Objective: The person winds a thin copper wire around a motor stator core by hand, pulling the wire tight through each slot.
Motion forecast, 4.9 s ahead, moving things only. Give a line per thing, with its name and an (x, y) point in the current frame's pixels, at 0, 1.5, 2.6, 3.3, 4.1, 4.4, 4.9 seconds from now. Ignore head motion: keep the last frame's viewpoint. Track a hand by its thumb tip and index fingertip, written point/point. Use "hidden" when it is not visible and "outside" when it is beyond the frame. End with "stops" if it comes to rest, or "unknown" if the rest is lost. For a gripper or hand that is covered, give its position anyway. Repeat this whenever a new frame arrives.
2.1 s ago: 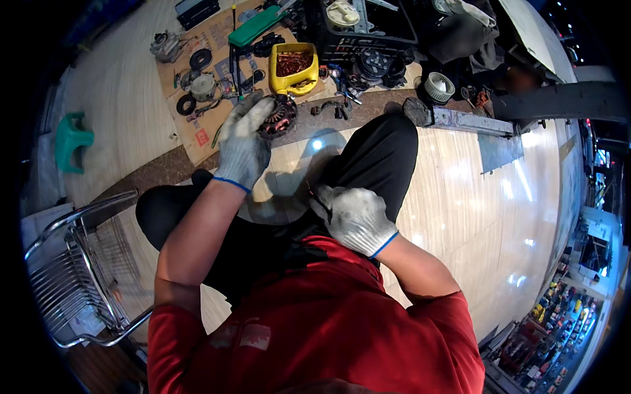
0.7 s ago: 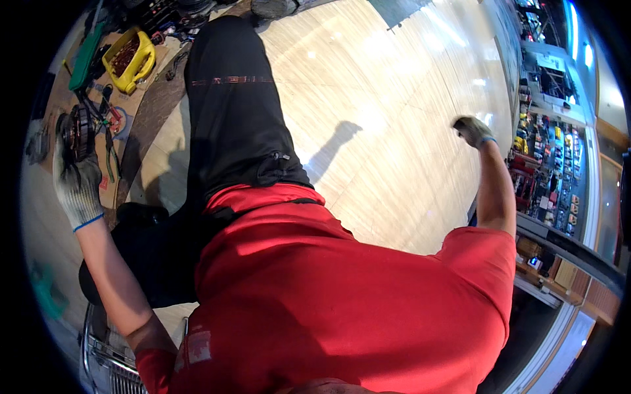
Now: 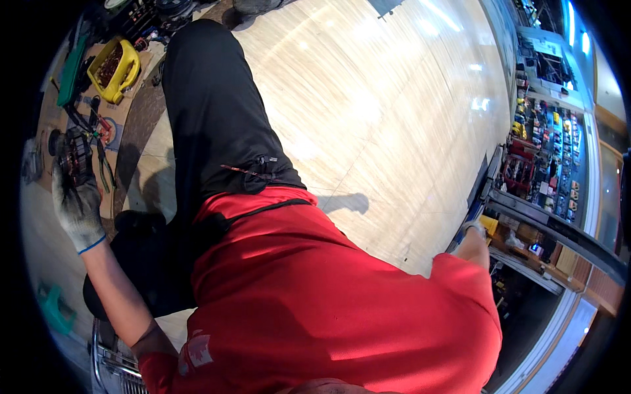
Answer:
round motor stator core: (76, 158) (88, 164) (96, 151) (93, 154) (90, 161) (86, 153) (77, 164)
thin copper wire: (246, 171) hidden (150, 134) (185, 154) hidden hidden hidden
left hand: (59, 164)/(64, 139) (72, 164)/(74, 150) (81, 158)/(79, 142) (79, 171)/(72, 157) (82, 155)/(78, 136) (70, 155)/(74, 142) (72, 168)/(64, 158)
right hand: (464, 229)/(466, 231) (137, 199)/(145, 188) (164, 143)/(177, 139) (373, 118)/(372, 102) (110, 160)/(119, 147) (143, 178)/(147, 166) (160, 171)/(161, 161)

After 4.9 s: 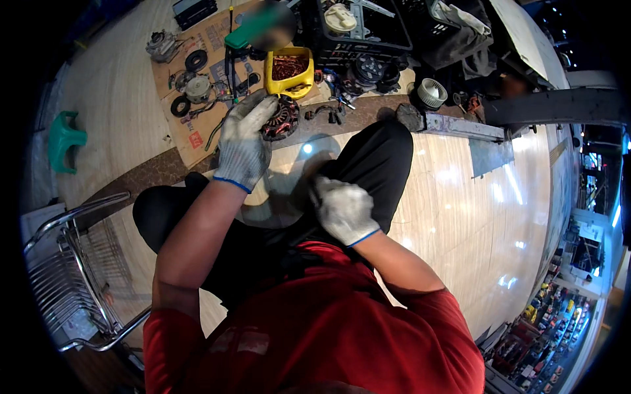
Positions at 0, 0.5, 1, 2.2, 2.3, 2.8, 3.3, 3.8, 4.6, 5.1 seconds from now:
round motor stator core: (277, 117) (290, 122) (250, 100) (303, 147) (303, 148) (293, 131) (286, 120) (288, 125) (233, 89) (247, 105)
thin copper wire: hidden hidden (367, 153) hidden hidden (309, 180) hidden hidden (381, 155) (335, 213)
left hand: (273, 115)/(267, 96) (274, 114)/(281, 100) (231, 88)/(244, 79) (302, 132)/(307, 118) (303, 133)/(308, 119) (295, 115)/(290, 104) (284, 106)/(276, 94) (274, 113)/(282, 98) (225, 77)/(236, 69) (234, 91)/(248, 84)
right hand: (318, 194)/(324, 189) (310, 161)/(320, 140) (441, 208)/(437, 199) (330, 161)/(333, 158) (331, 161)/(336, 159) (324, 199)/(327, 192) (302, 201)/(303, 196) (339, 187)/(359, 153) (502, 247)/(502, 244) (478, 352)/(482, 354)

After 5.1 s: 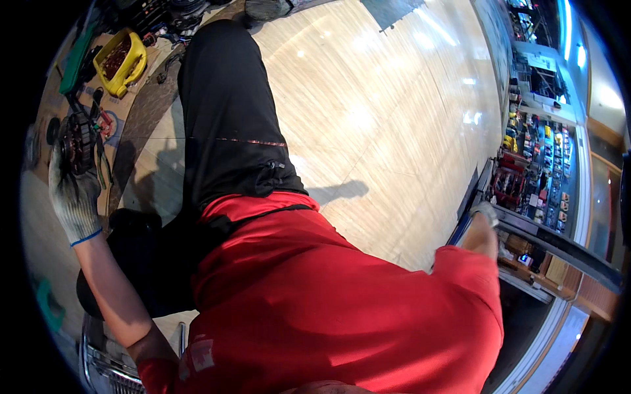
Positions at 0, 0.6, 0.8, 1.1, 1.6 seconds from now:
round motor stator core: (79, 144) (102, 141) (110, 137) (104, 151) (101, 147)
thin copper wire: (251, 142) (224, 129) hidden hidden hidden
left hand: (61, 148)/(69, 127) (82, 142)/(88, 121) (87, 137)/(91, 116) (89, 145)/(91, 120) (89, 138)/(90, 119)
right hand: (478, 211)/(483, 211) (367, 95)/(366, 88) (178, 117)/(183, 89) (135, 135)/(148, 128) (129, 168)/(142, 153)

